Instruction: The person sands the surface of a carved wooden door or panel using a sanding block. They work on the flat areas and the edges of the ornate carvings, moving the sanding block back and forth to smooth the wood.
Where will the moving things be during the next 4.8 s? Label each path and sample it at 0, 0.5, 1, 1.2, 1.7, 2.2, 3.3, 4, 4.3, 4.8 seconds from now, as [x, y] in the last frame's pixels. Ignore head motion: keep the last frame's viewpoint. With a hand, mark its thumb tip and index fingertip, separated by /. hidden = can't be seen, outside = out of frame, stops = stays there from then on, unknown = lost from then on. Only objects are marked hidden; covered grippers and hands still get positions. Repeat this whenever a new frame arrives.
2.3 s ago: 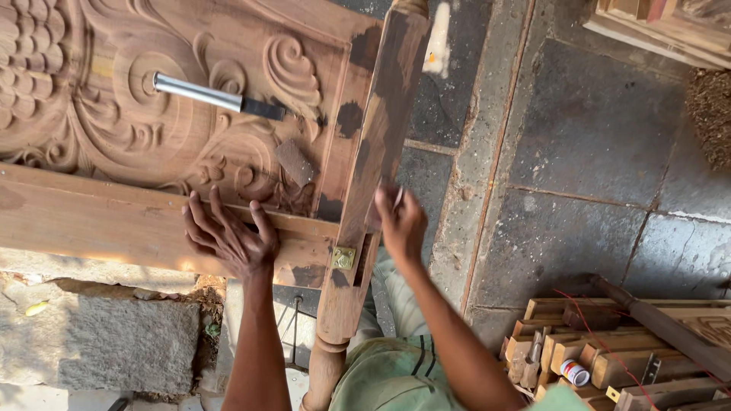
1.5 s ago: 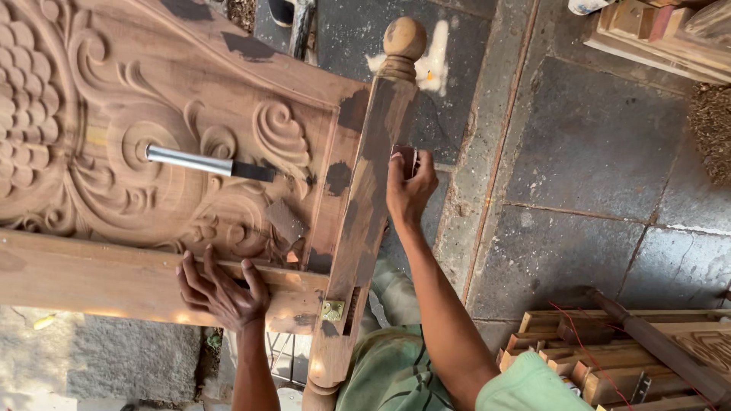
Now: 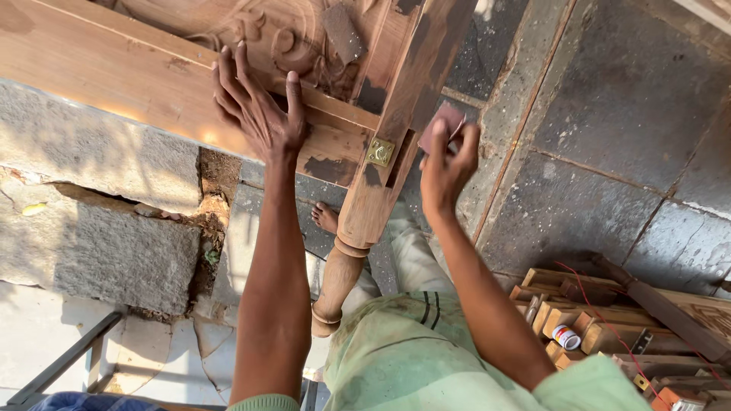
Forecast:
folded reddish-brown sandpaper: [443, 127] [366, 205] [364, 178] [366, 181] [366, 204] [362, 183] [393, 194] outside outside [413, 50]
left hand: [289, 77]/[237, 51] [334, 301]/[315, 280] [332, 299]/[317, 283] [334, 300]/[318, 282] [341, 297]/[316, 273] [344, 295]/[318, 272] [330, 297]/[315, 277] [214, 71]/[166, 97] [209, 58]/[162, 82] [209, 60]/[163, 84]
right hand: [431, 137]/[435, 143] [364, 212]/[371, 185] [365, 210]/[372, 184] [370, 206]/[375, 181] [371, 211]/[377, 187] [364, 197]/[369, 179] [402, 212]/[398, 189] [450, 3]/outside outside [445, 20]/[404, 35]

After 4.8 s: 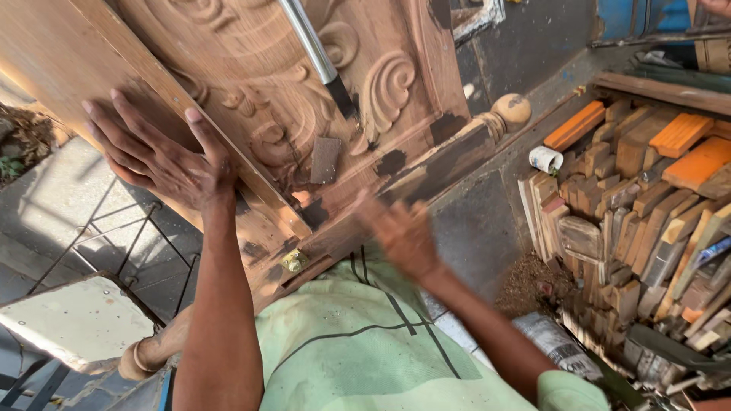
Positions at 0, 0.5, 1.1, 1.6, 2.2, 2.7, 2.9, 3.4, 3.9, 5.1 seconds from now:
folded reddish-brown sandpaper: [368, 205] [420, 171] [418, 173] [449, 144] [474, 135] [379, 197] [451, 141] [434, 154] [537, 103] [475, 118]
right hand: [400, 204]/[369, 190] [407, 184]/[394, 179] [423, 172]/[408, 169] [458, 152]/[437, 146] [463, 151]/[447, 147] [401, 203]/[383, 186] [460, 164]/[430, 146] [454, 159]/[431, 143] [539, 121]/[522, 99] [480, 140]/[460, 137]

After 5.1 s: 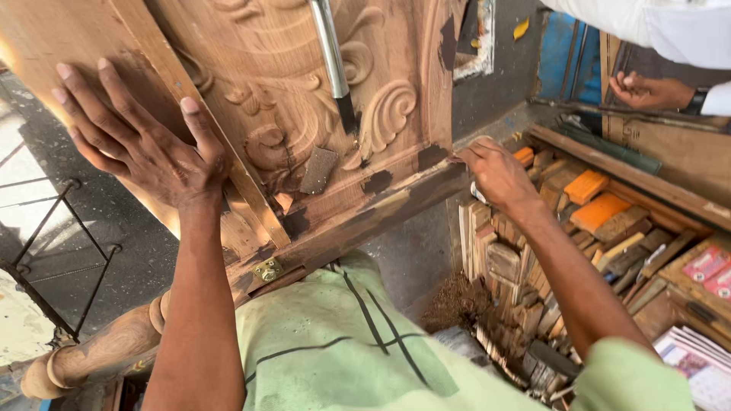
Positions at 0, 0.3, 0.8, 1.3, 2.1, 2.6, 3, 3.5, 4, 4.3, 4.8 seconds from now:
folded reddish-brown sandpaper: [460, 158] [472, 166] [494, 183] [470, 212] [313, 235] [307, 243] [382, 197] [355, 214] [407, 189] [511, 144] [366, 212]
left hand: [184, 102]/[104, 68] [186, 97]/[105, 62] [188, 97]/[103, 65] [196, 224]/[140, 215] [242, 283]/[207, 301] [246, 282]/[213, 298] [242, 283]/[209, 297] stops
right hand: [462, 178]/[444, 172] [370, 224]/[358, 213] [513, 191]/[502, 178] [465, 219]/[460, 202] [325, 224]/[308, 240] [327, 226]/[313, 239] [409, 186]/[380, 195] [389, 195]/[364, 207] [433, 175]/[416, 183] [510, 139]/[503, 140] [379, 213]/[366, 205]

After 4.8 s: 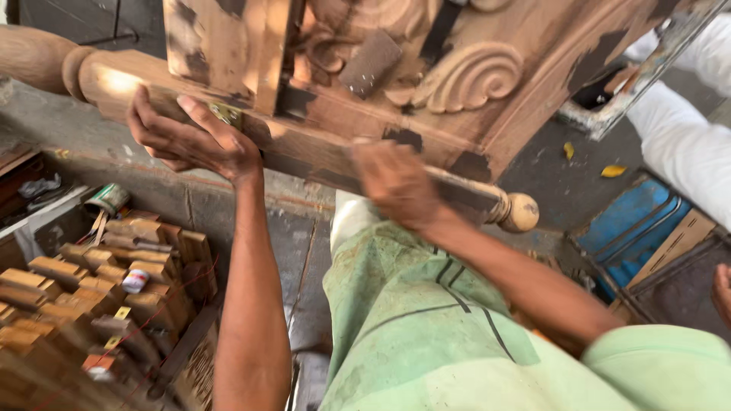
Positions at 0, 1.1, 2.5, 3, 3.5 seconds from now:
folded reddish-brown sandpaper: [363, 153] [505, 220] [446, 294] [397, 319] [302, 339]
left hand: [186, 103]/[141, 93] [188, 98]/[149, 85] [154, 131]/[109, 76] [156, 98]/[144, 96] [133, 120]/[141, 88]
right hand: [374, 166]/[369, 145] [510, 220]/[508, 207] [457, 293]/[460, 286] [403, 319]/[413, 305] [303, 340]/[316, 336]

